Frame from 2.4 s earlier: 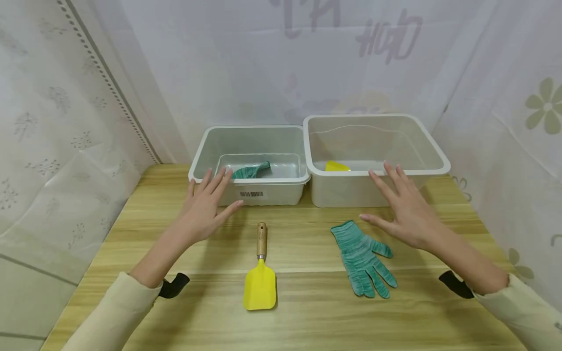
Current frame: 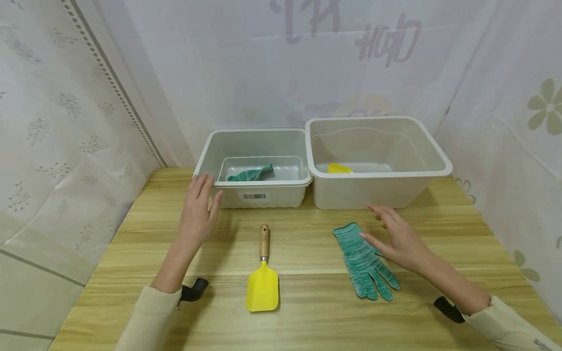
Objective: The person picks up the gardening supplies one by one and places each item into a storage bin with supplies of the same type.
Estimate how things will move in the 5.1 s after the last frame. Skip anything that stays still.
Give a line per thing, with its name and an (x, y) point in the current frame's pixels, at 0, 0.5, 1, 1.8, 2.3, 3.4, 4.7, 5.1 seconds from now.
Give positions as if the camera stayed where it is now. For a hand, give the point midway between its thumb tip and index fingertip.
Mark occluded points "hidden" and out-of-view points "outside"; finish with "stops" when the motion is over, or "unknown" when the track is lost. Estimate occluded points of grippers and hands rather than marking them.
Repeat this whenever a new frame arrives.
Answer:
right hand: (360, 221) (360, 227) (358, 231) (355, 240) stops

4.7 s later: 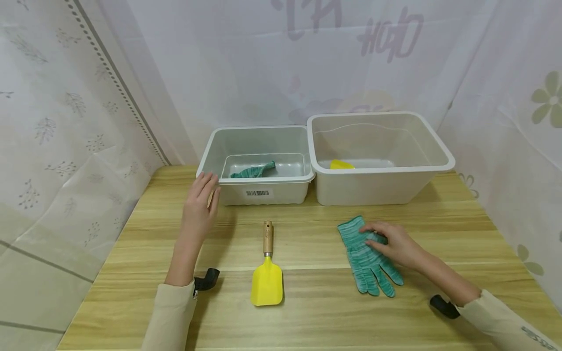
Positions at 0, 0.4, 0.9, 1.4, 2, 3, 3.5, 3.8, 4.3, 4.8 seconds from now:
teal striped gardening glove: (368, 253) (368, 253) (365, 251) (365, 248) (363, 241) (354, 231) (354, 225) (354, 221) (352, 217) (351, 213)
right hand: (358, 240) (358, 239) (355, 236) (355, 234) (352, 226) (344, 217) (344, 210) (345, 207) (344, 203) (343, 198)

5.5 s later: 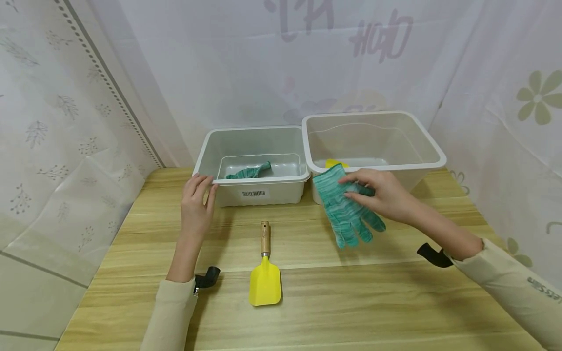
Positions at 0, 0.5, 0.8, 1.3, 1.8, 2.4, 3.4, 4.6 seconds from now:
teal striped gardening glove: (346, 205) (343, 200) (340, 197) (335, 192) (331, 188) (327, 184) (319, 176) (311, 166)
right hand: (337, 191) (335, 186) (331, 184) (327, 178) (324, 174) (319, 169) (311, 160) (305, 148)

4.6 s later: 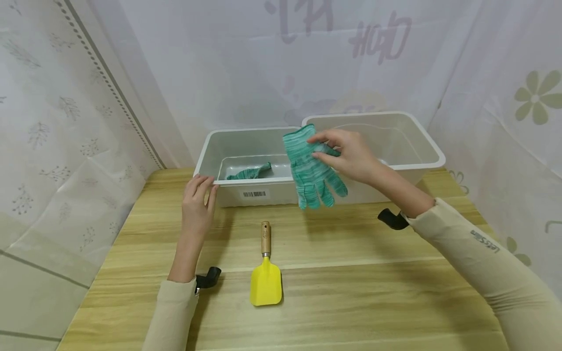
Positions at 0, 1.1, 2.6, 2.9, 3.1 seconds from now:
teal striped gardening glove: (311, 167) (303, 158) (288, 148) (285, 143) (283, 143)
right hand: (305, 149) (297, 139) (279, 129) (275, 124) (273, 124)

